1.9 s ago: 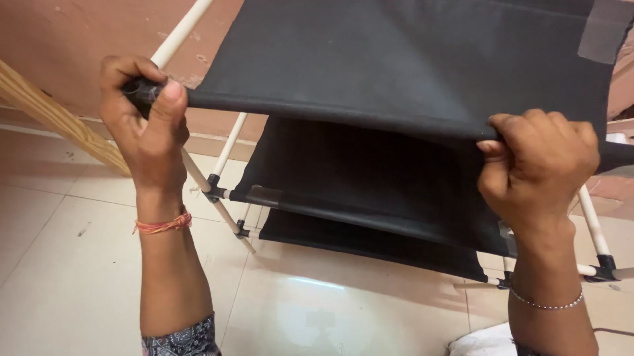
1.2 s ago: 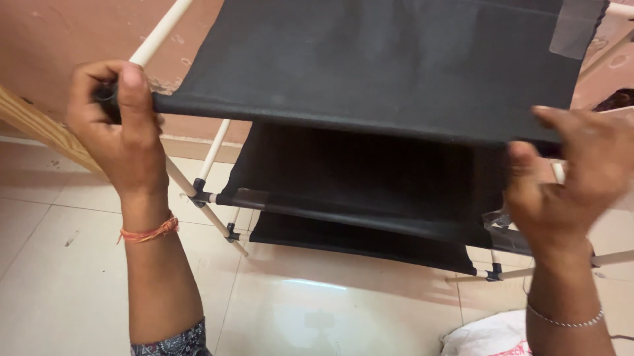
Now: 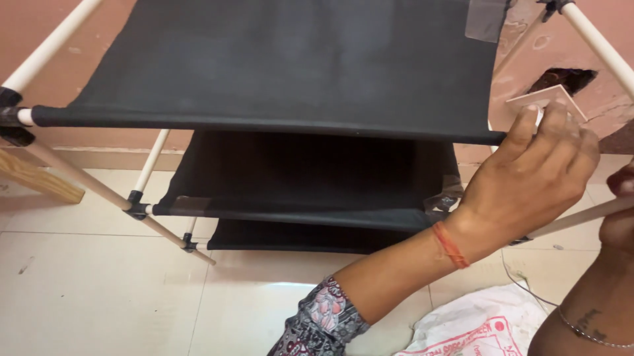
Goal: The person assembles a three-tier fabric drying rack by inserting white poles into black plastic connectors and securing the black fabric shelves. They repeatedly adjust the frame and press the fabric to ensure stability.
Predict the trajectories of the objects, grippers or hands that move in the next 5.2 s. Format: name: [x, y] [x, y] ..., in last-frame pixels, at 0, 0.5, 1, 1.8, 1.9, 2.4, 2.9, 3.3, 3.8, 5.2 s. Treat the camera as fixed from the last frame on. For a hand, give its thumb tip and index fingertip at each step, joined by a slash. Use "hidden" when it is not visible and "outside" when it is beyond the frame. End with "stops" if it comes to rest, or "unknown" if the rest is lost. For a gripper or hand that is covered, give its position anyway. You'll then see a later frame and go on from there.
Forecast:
three-tier black fabric rack with white poles: [315, 131] [321, 132] [326, 135] [326, 137] [325, 136] [326, 139] [320, 140] [325, 133] [320, 127] [318, 132]
left hand: [578, 154]/[576, 128] [564, 149]/[560, 139] [626, 160]/[621, 153] [630, 161]/[626, 152] [633, 160]/[629, 151] outside [425, 135]/[416, 92] outside/[8, 67] outside/[13, 103] outside
right hand: outside/[629, 189] outside outside outside outside outside outside/[611, 183] [632, 166]/[597, 170] [610, 138]/[581, 144] [576, 154]/[565, 156]

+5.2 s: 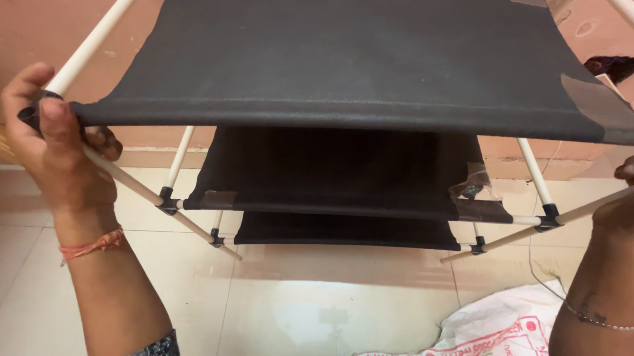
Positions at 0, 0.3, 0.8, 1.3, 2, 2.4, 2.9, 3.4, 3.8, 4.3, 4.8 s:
left hand: [54, 111]/[48, 83] [148, 146]/[132, 133] [189, 182]/[195, 181] [180, 176]/[178, 195] [186, 170]/[180, 197] [182, 170]/[183, 184] [187, 172]/[190, 190] [187, 178]/[189, 193] [186, 186]/[192, 191] [186, 185]/[189, 192] [206, 203]/[206, 195]
right hand: [616, 146]/[603, 149] [574, 185]/[572, 185] [536, 202]/[523, 195] [543, 193]/[536, 208] [556, 187]/[541, 208] [558, 193]/[548, 194] [549, 200]/[542, 205] [548, 201]/[538, 216] [545, 206]/[538, 206] [546, 207]/[536, 206] [523, 224]/[514, 219]

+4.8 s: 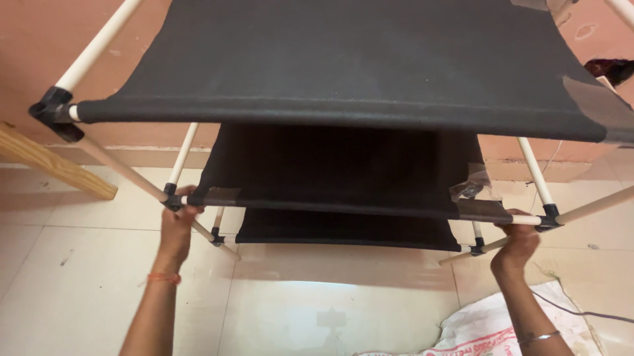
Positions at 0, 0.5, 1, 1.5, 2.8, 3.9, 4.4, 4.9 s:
left hand: [203, 203]/[203, 195] [230, 220]/[222, 214] [230, 224]/[232, 228] [228, 225]/[229, 231] [225, 229]/[228, 238] [226, 227]/[225, 226] [234, 226]/[224, 214] [224, 228]/[227, 216]
right hand: [517, 222]/[509, 216] [465, 226]/[464, 232] [463, 225]/[461, 234] [469, 229]/[465, 235] [469, 229]/[463, 231] [470, 229]/[472, 226] [463, 231]/[460, 234] [467, 229]/[465, 231]

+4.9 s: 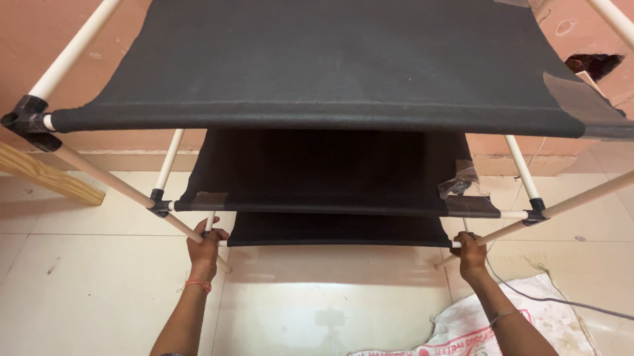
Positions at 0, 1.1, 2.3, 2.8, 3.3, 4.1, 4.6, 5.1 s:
three-tier black fabric rack with white poles: [336, 129] [339, 126] [334, 129] [334, 126] [332, 133] [332, 143] [339, 151] [337, 154]
left hand: [216, 232]/[219, 220] [218, 230]/[223, 227] [172, 195]/[170, 203] [173, 175]/[171, 205] [171, 174]/[174, 199] [166, 182]/[181, 196] [159, 179]/[176, 192] [173, 178]/[178, 188]
right hand: [458, 227]/[457, 229] [461, 226]/[459, 232] [527, 196]/[523, 207] [527, 185]/[523, 204] [525, 186]/[520, 202] [537, 196]/[532, 193] [536, 203]/[537, 192] [539, 201]/[535, 192]

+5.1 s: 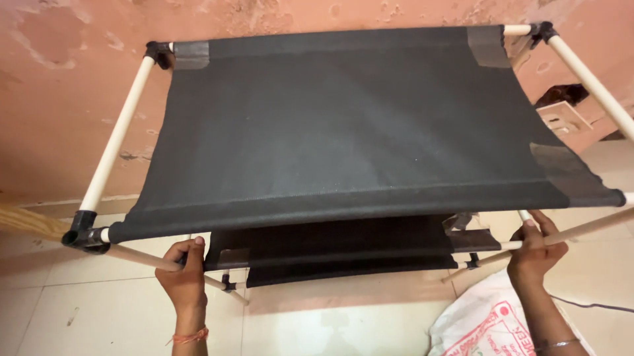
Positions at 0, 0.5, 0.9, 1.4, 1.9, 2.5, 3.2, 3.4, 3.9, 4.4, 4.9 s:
three-tier black fabric rack with white poles: [345, 198] [342, 200] [342, 195] [345, 191] [363, 207] [362, 200] [354, 195] stops
left hand: [197, 238]/[202, 245] [199, 241]/[202, 242] [203, 243]/[200, 238] [194, 247]/[197, 236] [75, 268]/[61, 233] [129, 228]/[59, 225] [123, 228]/[82, 230] [123, 229]/[80, 231] [83, 244]/[117, 242] [85, 244]/[119, 239] [88, 258]/[126, 255]
right hand: [530, 224]/[525, 214] [537, 219]/[530, 218] [534, 218]/[527, 214] [539, 216]/[530, 218] outside outside outside outside outside outside outside

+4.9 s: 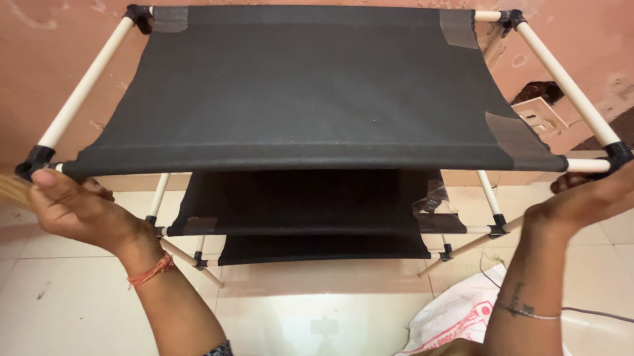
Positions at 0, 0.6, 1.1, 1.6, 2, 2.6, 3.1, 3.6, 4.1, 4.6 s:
left hand: [44, 181]/[89, 193] [159, 203]/[164, 186] [162, 200]/[167, 214] [145, 195]/[155, 217] [152, 194]/[159, 194] [167, 198]/[152, 208] [319, 234]/[323, 187] [312, 210]/[327, 189] [301, 216]/[315, 194] [297, 216]/[317, 193]
right hand: [629, 169]/[590, 171] [520, 189]/[511, 187] [498, 200]/[482, 206] [505, 199]/[493, 205] [514, 202]/[527, 199] [379, 234]/[384, 202] [363, 232]/[353, 195] [372, 211]/[356, 193] [373, 235]/[362, 182] [409, 223]/[375, 188]

